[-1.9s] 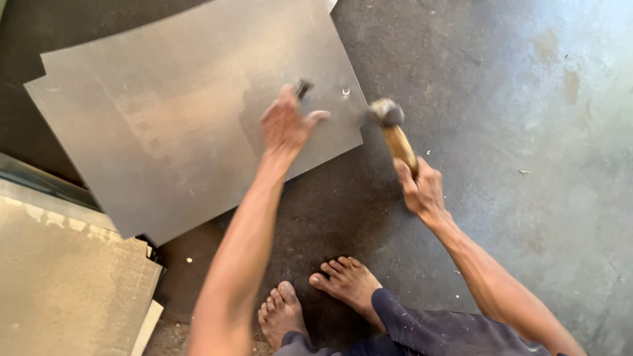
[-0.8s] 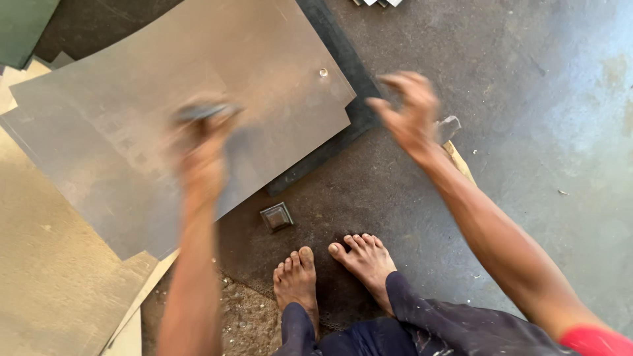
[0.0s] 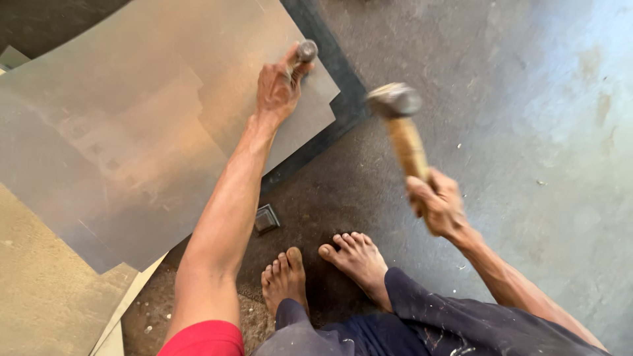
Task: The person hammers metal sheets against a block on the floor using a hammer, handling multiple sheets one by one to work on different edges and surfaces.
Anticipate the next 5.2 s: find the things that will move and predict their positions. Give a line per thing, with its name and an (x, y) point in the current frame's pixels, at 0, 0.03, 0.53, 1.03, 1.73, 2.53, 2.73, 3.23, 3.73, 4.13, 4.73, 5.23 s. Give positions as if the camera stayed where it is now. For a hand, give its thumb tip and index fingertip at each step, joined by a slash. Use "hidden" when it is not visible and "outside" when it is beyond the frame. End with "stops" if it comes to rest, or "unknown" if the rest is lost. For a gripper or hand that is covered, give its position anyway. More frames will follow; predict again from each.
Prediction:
wooden-handled hammer: (408, 146) (398, 146) (412, 92) (387, 164) (387, 164) (395, 154) (391, 166) (407, 53) (371, 178) (381, 186) (378, 169) (274, 143)
steel punch: (301, 57) (303, 58) (320, 68) (69, 187) (201, 131) (243, 99) (247, 104) (259, 103) (260, 119) (317, 164) (273, 122) (187, 66)
notched metal sheet: (158, 129) (158, 129) (158, 129) (158, 129) (302, 21) (280, 50) (280, 50) (280, 50) (280, 50) (280, 50) (280, 50) (282, 34)
left hand: (309, 65)/(302, 44) (308, 64)/(301, 43) (313, 70)/(319, 57) (112, 161)/(85, 159) (216, 117)/(212, 120) (256, 104)/(254, 95) (256, 105)/(251, 93) (261, 106)/(257, 93) (265, 132)/(266, 122) (265, 139)/(264, 136) (283, 127)/(286, 123) (224, 88)/(188, 74)
right hand: (410, 175)/(409, 184) (406, 172)/(405, 183) (415, 136)/(403, 131) (381, 148)/(394, 126) (313, 102)/(312, 75) (407, 186)/(427, 169) (410, 193)/(414, 198) (406, 70)/(389, 93) (390, 202)/(406, 201) (383, 197)/(406, 171) (400, 189)/(402, 197) (309, 156)/(322, 175)

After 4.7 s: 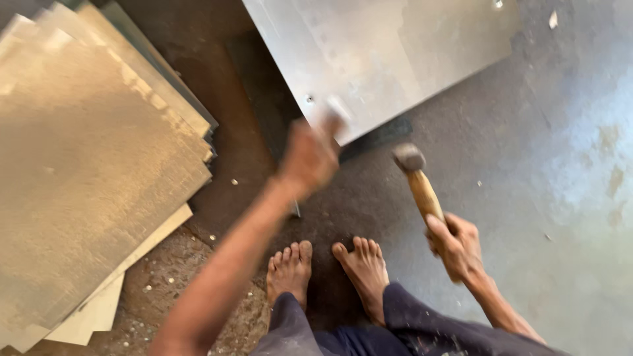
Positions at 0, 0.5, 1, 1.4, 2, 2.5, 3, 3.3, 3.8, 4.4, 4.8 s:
wooden-handled hammer: (422, 193) (337, 139) (363, 154) (428, 114) (385, 219) (425, 229) (505, 257) (449, 210) (461, 240) (401, 157) (390, 159)
steel punch: (332, 121) (264, 47) (299, 94) (304, 116) (286, 108) (336, 220) (336, 220) (336, 220) (336, 220) (336, 220) (328, 132)
notched metal sheet: (381, 44) (372, 42) (372, 51) (372, 51) (372, 51) (396, 52) (450, 91) (449, 99) (459, 92) (406, 61) (406, 61)
left hand: (337, 128)/(339, 126) (287, 78)/(258, 56) (309, 99)/(313, 86) (307, 117)/(317, 107) (300, 113)/(303, 107) (325, 95)/(321, 100) (417, 165)/(415, 188) (412, 167)/(404, 191) (421, 164)/(415, 172) (315, 203)/(337, 207) (331, 147)/(334, 145)
right hand: (430, 219)/(427, 228) (353, 163)/(358, 185) (375, 174)/(374, 198) (437, 168)/(412, 173) (390, 239)/(403, 243) (428, 253)/(427, 272) (490, 283)/(472, 292) (446, 235)/(436, 255) (452, 267)/(442, 288) (409, 183)/(411, 209) (398, 180)/(403, 208)

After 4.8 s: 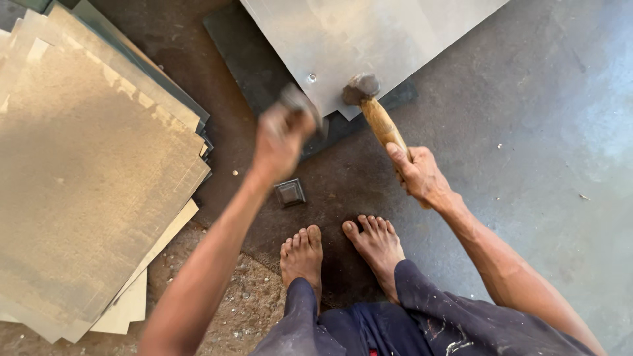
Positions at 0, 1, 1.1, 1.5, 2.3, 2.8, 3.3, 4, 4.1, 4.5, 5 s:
wooden-handled hammer: (381, 125) (443, 85) (557, 76) (391, 178) (431, 161) (431, 161) (431, 161) (431, 161) (431, 161) (442, 154) (459, 146)
steel punch: (302, 109) (310, 79) (312, 81) (284, 78) (421, 175) (421, 175) (421, 175) (422, 170) (423, 169) (398, 31) (402, 12)
notched metal sheet: (366, 28) (366, 28) (366, 28) (366, 28) outside outside stops
notched metal sheet with stained edge: (89, 183) (89, 183) (89, 183) (89, 183) (89, 183) (61, 172) (168, 115) (255, 62) stops
left hand: (315, 121)/(318, 118) (306, 85)/(313, 64) (307, 85)/(314, 66) (301, 85)/(305, 75) outside (172, 161)/(147, 165) (279, 151)/(261, 129) (419, 185)/(430, 177) (423, 181)/(426, 175) (403, 41)/(403, 17) (403, 28)/(406, 4)
right hand: (391, 146)/(401, 174) (417, 139)/(412, 160) (425, 127)/(417, 143) (399, 198)/(412, 200) outside (299, 127)/(288, 104) (286, 67)/(289, 54) (419, 63)/(427, 49) (437, 94)/(440, 86) (446, 185)/(470, 169) (459, 179)/(460, 197)

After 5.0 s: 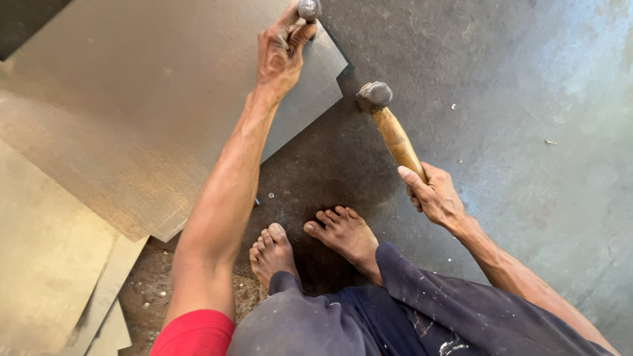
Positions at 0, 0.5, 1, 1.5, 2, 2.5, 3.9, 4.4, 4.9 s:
wooden-handled hammer: (395, 138) (401, 115) (385, 96) (380, 166) (380, 166) (380, 166) (400, 134) (392, 179) (416, 145)
steel punch: (305, 16) (307, 33) (316, 48) (39, 211) (101, 167) (153, 126) (305, 88) (308, 99) (346, 158)
notched metal sheet with stained edge: (163, 89) (163, 89) (163, 89) (163, 89) (194, 82) (254, 19) outside stops
left hand: (314, 31)/(311, 6) (314, 33)/(315, 18) (319, 43)/(324, 26) (70, 183)/(74, 182) (114, 164)/(117, 165) (187, 120)/(187, 119) (314, 69)/(323, 60) (309, 75)/(318, 71) (277, 65)/(261, 53)
right hand: (403, 171)/(410, 187) (417, 147)/(413, 168) (407, 115)/(404, 129) (362, 117)/(379, 88) (318, 240)/(304, 228) (319, 244)/(299, 222) (407, 155)/(402, 170) (386, 196)/(391, 203) (390, 95)/(408, 79)

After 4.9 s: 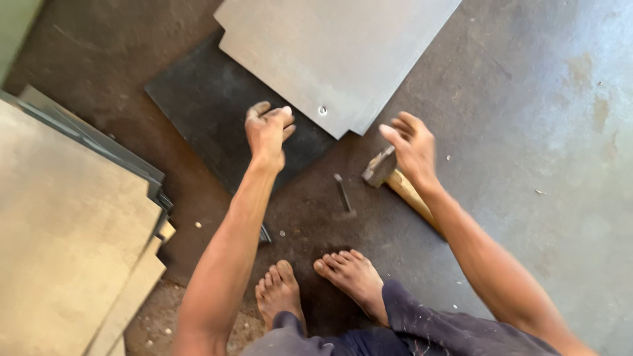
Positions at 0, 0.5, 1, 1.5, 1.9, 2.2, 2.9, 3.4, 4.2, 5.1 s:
wooden-handled hammer: (405, 191) (405, 191) (405, 191) (405, 191) (405, 191) (405, 191) (422, 169) outside (421, 147) (401, 138)
steel punch: (344, 195) (344, 195) (344, 195) (344, 195) (379, 130) (331, 56) (333, 69) (336, 77) (298, 60) (349, 55)
notched metal sheet with stained edge: (336, 40) outside (354, 3) stops
notched metal sheet with scuff marks: (64, 232) (64, 232) (66, 228) (179, 158) (215, 130) (206, 135) stops
left hand: (287, 112)/(273, 103) (225, 89)/(218, 81) (196, 167)/(156, 173) (353, 205)/(374, 188) (358, 165)/(360, 162) (326, 70)/(326, 59) (326, 76)/(325, 54) (331, 85)/(337, 67) (303, 77)/(299, 55) (337, 83)/(336, 67)
right hand: (388, 134)/(403, 120) (347, 116)/(355, 97) (299, 148)/(294, 126) (290, 87)/(291, 78) (342, 99)/(349, 86) (409, 179)/(428, 153) (435, 190)/(426, 201) (450, 115)/(442, 139) (430, 169)/(431, 187) (404, 156)/(403, 180)

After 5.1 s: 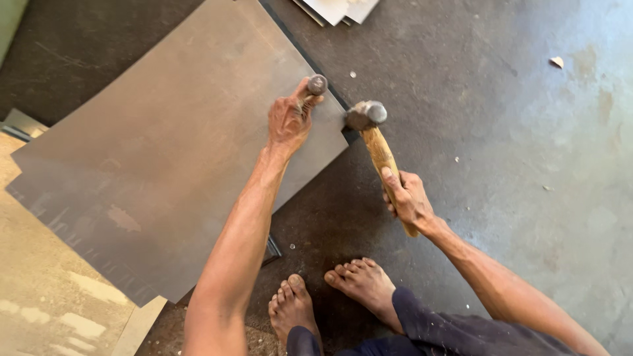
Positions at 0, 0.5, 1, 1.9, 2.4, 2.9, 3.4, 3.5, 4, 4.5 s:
wooden-handled hammer: (382, 156) (574, 113) (405, 180) (473, 218) (430, 186) (430, 195) (431, 219) stops
steel punch: (313, 90) (332, 102) (241, 90) (400, 210) (357, 118) (356, 122) (347, 207) (334, 193) (256, 97) (305, 68)
notched metal sheet with scuff marks: (183, 153) (183, 153) (183, 153) (253, 164) (249, 173) (254, 175) (251, 161) (245, 151) (174, 136) (175, 141)
left hand: (318, 97)/(316, 81) (323, 101)/(328, 91) (251, 93)/(253, 90) (378, 200)/(384, 193) (365, 157)/(345, 124) (370, 155)/(345, 128) (351, 220)/(335, 203) (339, 201)/(321, 192) (268, 103)/(267, 90) (313, 80)/(312, 67)
right hand: (386, 172)/(388, 194) (423, 150)/(413, 166) (403, 202)/(418, 204) (465, 230)/(468, 241) (432, 204)/(429, 212) (428, 215)/(433, 220) (382, 150)/(386, 142) (365, 132)/(366, 128) (336, 119)/(346, 107) (431, 242)/(452, 230)

